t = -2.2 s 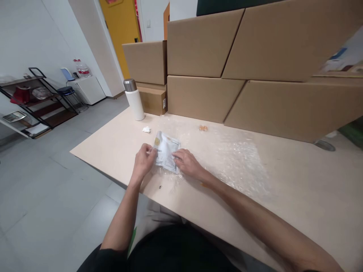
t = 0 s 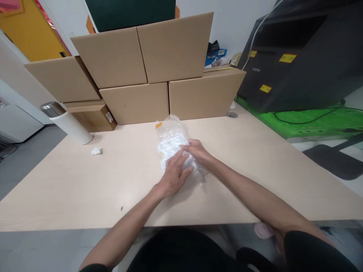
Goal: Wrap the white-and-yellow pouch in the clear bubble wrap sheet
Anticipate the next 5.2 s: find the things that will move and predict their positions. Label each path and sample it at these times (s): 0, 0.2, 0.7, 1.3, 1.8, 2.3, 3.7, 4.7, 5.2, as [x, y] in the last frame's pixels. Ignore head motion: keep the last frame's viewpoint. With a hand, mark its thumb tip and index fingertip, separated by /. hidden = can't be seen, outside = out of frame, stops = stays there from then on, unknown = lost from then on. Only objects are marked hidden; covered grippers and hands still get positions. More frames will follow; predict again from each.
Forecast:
white-and-yellow pouch: [174, 153] [181, 171] [176, 165] [171, 157] [171, 159] [171, 158] [170, 159] [154, 154] [153, 161]
clear bubble wrap sheet: [177, 150] [179, 166] [178, 168] [174, 160] [172, 160] [172, 158] [172, 160] [170, 156] [174, 159]
left hand: [190, 166]/[188, 152] [172, 151]/[172, 139] [153, 151]/[160, 146] [161, 152]/[156, 144] [165, 177]/[157, 144] [164, 174]/[158, 143] [164, 177]/[161, 147] [148, 149]/[149, 141] [131, 168]/[111, 157]
right hand: [178, 145]/[186, 147] [178, 154]/[179, 153] [176, 141]/[180, 145] [170, 159]/[169, 146] [178, 175]/[173, 144] [181, 177]/[175, 144] [182, 166]/[176, 144] [191, 142]/[190, 135] [208, 135]/[208, 131]

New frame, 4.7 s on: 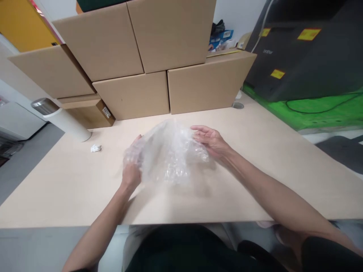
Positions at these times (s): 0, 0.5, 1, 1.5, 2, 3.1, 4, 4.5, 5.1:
white-and-yellow pouch: [152, 151] [151, 159] [151, 159] [153, 161] [125, 165] [139, 163] [147, 158] [180, 146] [183, 162]
clear bubble wrap sheet: [168, 153] [173, 156] [163, 153] [166, 156] [167, 156] [158, 154] [166, 151] [180, 141] [182, 158]
left hand: [145, 148]/[147, 139] [129, 167]/[108, 156] [110, 178]/[85, 175] [139, 167]/[138, 173] [109, 174]/[110, 180] [128, 159]/[140, 159] [131, 156]/[128, 148] [192, 163]/[193, 150] [177, 150]/[179, 137]
right hand: [191, 138]/[190, 131] [209, 129]/[210, 125] unknown

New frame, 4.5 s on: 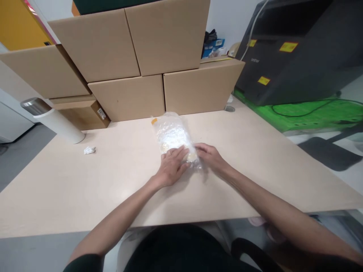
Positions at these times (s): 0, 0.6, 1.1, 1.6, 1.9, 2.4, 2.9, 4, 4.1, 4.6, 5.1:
white-and-yellow pouch: [177, 147] [180, 163] [171, 162] [167, 153] [166, 153] [166, 153] [166, 152] [165, 154] [164, 152] [164, 155] [164, 160]
clear bubble wrap sheet: [176, 142] [178, 158] [176, 166] [170, 157] [170, 158] [168, 157] [168, 157] [167, 157] [166, 156] [166, 160] [162, 156]
left hand: [188, 163]/[189, 150] [173, 150]/[175, 138] [144, 143]/[159, 138] unknown
right hand: [193, 148]/[190, 148] [177, 150]/[179, 145] [173, 143]/[177, 143] [173, 143]/[174, 136] [175, 150]/[169, 141] [174, 165]/[172, 142] [173, 164]/[172, 139] [174, 174]/[168, 144] [174, 170]/[171, 142] [180, 151]/[178, 140] [181, 145]/[177, 142]

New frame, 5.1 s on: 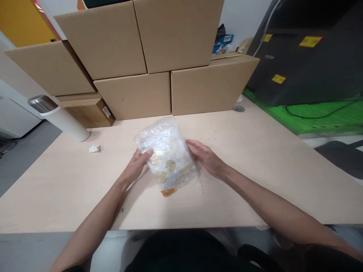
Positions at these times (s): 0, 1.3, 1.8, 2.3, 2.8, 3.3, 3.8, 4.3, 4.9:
white-and-yellow pouch: [170, 161] [150, 171] [150, 171] [148, 168] [123, 178] [113, 182] [106, 185] [99, 185] [146, 168]
clear bubble wrap sheet: [168, 156] [171, 160] [166, 159] [161, 159] [163, 159] [159, 160] [156, 164] [147, 160] [163, 154]
left hand: [152, 150]/[154, 146] [138, 176]/[133, 154] [113, 186]/[110, 180] [130, 181]/[131, 183] [106, 186]/[105, 196] [97, 191]/[99, 200] [98, 193]/[98, 196] [98, 184]/[102, 186] [161, 173]/[160, 173]
right hand: [189, 146]/[184, 142] [193, 147]/[191, 149] [196, 143]/[195, 143] [195, 145]/[196, 144] [195, 147]/[197, 145] [197, 147]/[199, 144] [127, 188]/[123, 177] [112, 184]/[113, 185] [159, 160]/[156, 157]

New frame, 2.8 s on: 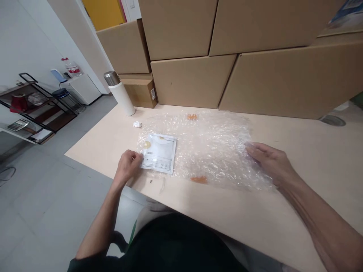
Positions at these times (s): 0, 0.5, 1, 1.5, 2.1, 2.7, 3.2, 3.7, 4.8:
white-and-yellow pouch: [159, 153] [149, 154] [145, 154] [143, 151] [181, 152] [190, 149] [222, 146] [224, 147] [209, 146]
clear bubble wrap sheet: [199, 150] [193, 149] [191, 152] [185, 145] [201, 145] [209, 142] [221, 139] [223, 140] [211, 152]
left hand: [142, 155]/[139, 162] [134, 157]/[134, 164] [134, 158]/[134, 160] [139, 150]/[141, 153] [193, 162]/[191, 162] [175, 140]/[174, 132] [233, 157]/[236, 143] [232, 155]/[234, 143] [198, 133]/[195, 123]
right hand: [243, 148]/[245, 147] [245, 149]/[246, 147] [160, 163]/[158, 153] [150, 154]/[148, 156] [195, 149]/[192, 145] [193, 139]/[187, 145] [244, 147]/[240, 142] [226, 133]/[231, 135] [222, 136]/[217, 130]

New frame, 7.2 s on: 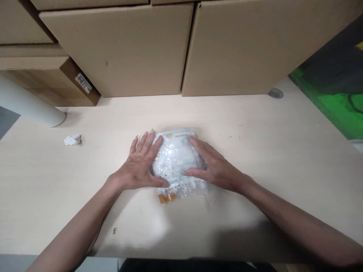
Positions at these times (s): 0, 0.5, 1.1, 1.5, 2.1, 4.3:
white-and-yellow pouch: [176, 159] [178, 162] [173, 170] [120, 169] [161, 202] [101, 191]
clear bubble wrap sheet: [179, 165] [182, 167] [183, 172] [150, 155] [175, 181] [161, 173]
left hand: [167, 185]/[163, 137] [187, 206]/[185, 156] [152, 176]/[156, 145] [94, 182]/[106, 160] [159, 227]/[159, 222] [72, 216]/[77, 223]
right hand: [186, 173]/[187, 137] [200, 149]/[192, 136] [204, 160]/[199, 136] [213, 154]/[205, 152] [213, 224]/[181, 166] [226, 164]/[227, 157]

